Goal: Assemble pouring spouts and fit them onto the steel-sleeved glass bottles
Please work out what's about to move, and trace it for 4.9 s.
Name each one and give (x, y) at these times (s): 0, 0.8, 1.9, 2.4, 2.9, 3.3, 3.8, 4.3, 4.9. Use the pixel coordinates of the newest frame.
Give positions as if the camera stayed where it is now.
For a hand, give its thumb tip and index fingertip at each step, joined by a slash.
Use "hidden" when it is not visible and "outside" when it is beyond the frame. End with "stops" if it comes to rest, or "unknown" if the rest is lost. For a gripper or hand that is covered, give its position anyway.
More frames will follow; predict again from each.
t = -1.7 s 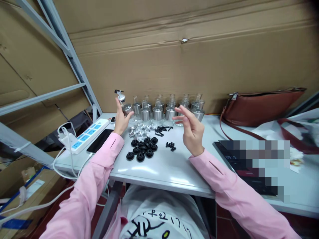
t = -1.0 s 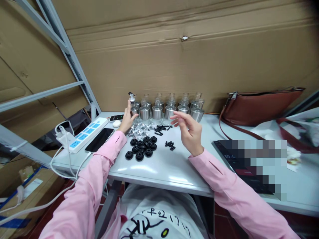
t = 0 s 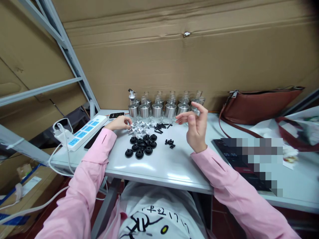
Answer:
silver spout body: (132, 126) (156, 126) (159, 127) (165, 125) (162, 128) (161, 134) stops
small black plug: hidden hidden hidden hidden hidden hidden hidden (174, 141) (168, 128)
left hand: (130, 127)/(131, 126) (156, 126)/(150, 129) (156, 128)/(154, 127) (156, 131)/(157, 123) (159, 137)/(161, 129) (158, 142)/(160, 136) (155, 143)/(157, 138) (155, 144)/(157, 139) (156, 144)/(160, 138)
right hand: (190, 116)/(191, 104) (160, 137)/(164, 129) (162, 132)/(162, 130) (171, 123)/(165, 119) (167, 125)/(163, 123) (167, 124)/(165, 125) (174, 139)/(171, 141) (175, 143)/(175, 146) (167, 132)/(170, 131)

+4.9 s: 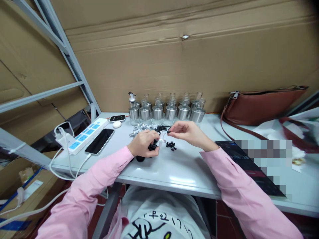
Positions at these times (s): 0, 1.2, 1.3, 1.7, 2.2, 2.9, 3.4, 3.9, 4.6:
small black plug: (168, 131) (185, 150) (185, 150) (185, 150) (185, 150) (175, 145) (174, 144) (172, 140) (171, 142)
right hand: (168, 135)/(171, 133) (168, 131)/(162, 130) (168, 132)/(161, 131) (169, 133)/(163, 133) (177, 146)/(183, 143) (177, 149)/(179, 148) (177, 144)/(179, 149) (174, 140)/(173, 141) (173, 140)/(174, 145)

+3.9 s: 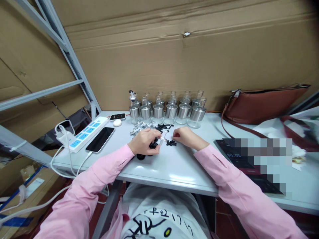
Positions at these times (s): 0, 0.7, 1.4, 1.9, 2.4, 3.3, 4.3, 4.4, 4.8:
silver spout body: (162, 137) (163, 138) (164, 136) (164, 137) (169, 128) (170, 132) (175, 127) (177, 125) (180, 125)
black round spout base: hidden hidden hidden hidden (153, 136) (162, 131) (164, 135) (166, 137) (169, 139)
small black plug: (173, 138) (172, 139) (166, 131) hidden hidden hidden hidden hidden hidden
left hand: (157, 145)/(162, 138) (157, 145)/(162, 138) (158, 143)/(163, 137) (160, 143)/(163, 137) (155, 136)/(158, 132) (159, 136)/(161, 133) (162, 141)/(162, 138) (164, 143)/(163, 139) (166, 144)/(165, 141)
right hand: (174, 138)/(174, 140) (173, 138)/(175, 144) (168, 135)/(164, 135) (167, 133)/(165, 136) (169, 126)/(171, 132) (169, 128)/(167, 132) (175, 122)/(174, 126) (177, 120)/(177, 124) (183, 122)/(184, 123)

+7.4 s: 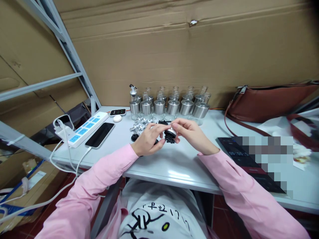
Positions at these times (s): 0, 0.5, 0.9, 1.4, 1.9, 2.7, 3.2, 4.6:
silver spout body: (171, 131) (167, 128) hidden hidden hidden (168, 126) (160, 124) (157, 129)
black round spout base: (169, 136) (166, 132) (166, 135) (164, 136) (165, 137) (167, 131) (161, 129) (155, 133)
left hand: (164, 139)/(172, 128) (164, 137)/(168, 127) (165, 139)/(162, 134) (162, 142)/(157, 142) (162, 142)/(156, 143) (166, 137)/(166, 128) (162, 134)/(161, 126) (157, 136)/(158, 131)
right hand: (171, 125)/(171, 131) (169, 137)/(170, 130) (169, 140)/(169, 133) (169, 142)/(168, 134) (168, 142)/(170, 137) (167, 137)/(174, 132) (172, 127)/(167, 128) (170, 132)/(171, 136)

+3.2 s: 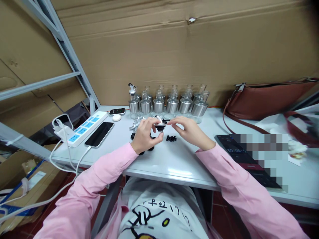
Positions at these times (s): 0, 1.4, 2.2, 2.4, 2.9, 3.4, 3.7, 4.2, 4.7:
silver spout body: (159, 122) (156, 128) (158, 128) (159, 130) (159, 130) (159, 130) (160, 130) (161, 131) (162, 134)
black round spout base: (160, 127) (155, 132) (155, 133) (157, 134) (156, 134) (157, 134) (157, 134) (158, 135) (159, 137)
black spout lever: hidden (169, 130) (176, 132) (177, 132) (170, 122) (166, 122) (165, 123) (165, 124) (167, 128)
left hand: (162, 133)/(161, 125) (156, 134)/(158, 130) (158, 134)/(158, 131) (158, 136)/(160, 128) (157, 136)/(162, 122) (158, 136)/(164, 120) (158, 136)/(164, 119) (160, 136)/(166, 121) (159, 139)/(168, 124)
right hand: (171, 125)/(167, 127) (169, 131)/(170, 134) (181, 133)/(181, 135) (182, 132)/(181, 134) (171, 125)/(174, 125) (168, 125)/(173, 126) (165, 127)/(172, 128) (167, 127)/(168, 127) (168, 133)/(162, 130)

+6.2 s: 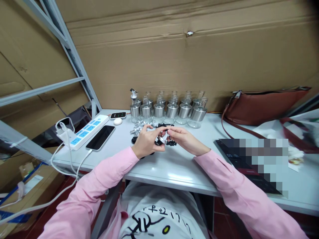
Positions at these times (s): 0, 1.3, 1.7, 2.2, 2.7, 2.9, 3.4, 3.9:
steel-sleeved glass bottle: (147, 111) (147, 109) (147, 103) (163, 123) (172, 139) (171, 145) (170, 147) (170, 148)
silver spout body: (163, 137) (167, 138) hidden hidden hidden hidden (181, 124) (178, 123)
black round spout base: (159, 140) (165, 136) hidden hidden hidden (172, 191) (180, 130) (177, 128)
black spout lever: (166, 132) (171, 139) hidden hidden hidden hidden (183, 110) hidden
black round spout base: hidden (145, 166) (145, 164) (149, 165) (146, 160) (147, 159) hidden hidden
left hand: (161, 143)/(168, 128) (148, 99)/(146, 96) (148, 84)/(144, 80) (170, 104)/(165, 99) (180, 125)/(174, 121) (178, 131)/(172, 126) (178, 137)/(169, 124) (179, 139)/(168, 123)
right hand: (166, 132)/(162, 134) (157, 142)/(158, 144) (147, 167)/(147, 167) (148, 163)/(147, 163) (148, 182)/(149, 180) (166, 220)/(169, 208) (167, 110)/(189, 113) (169, 103)/(188, 111)

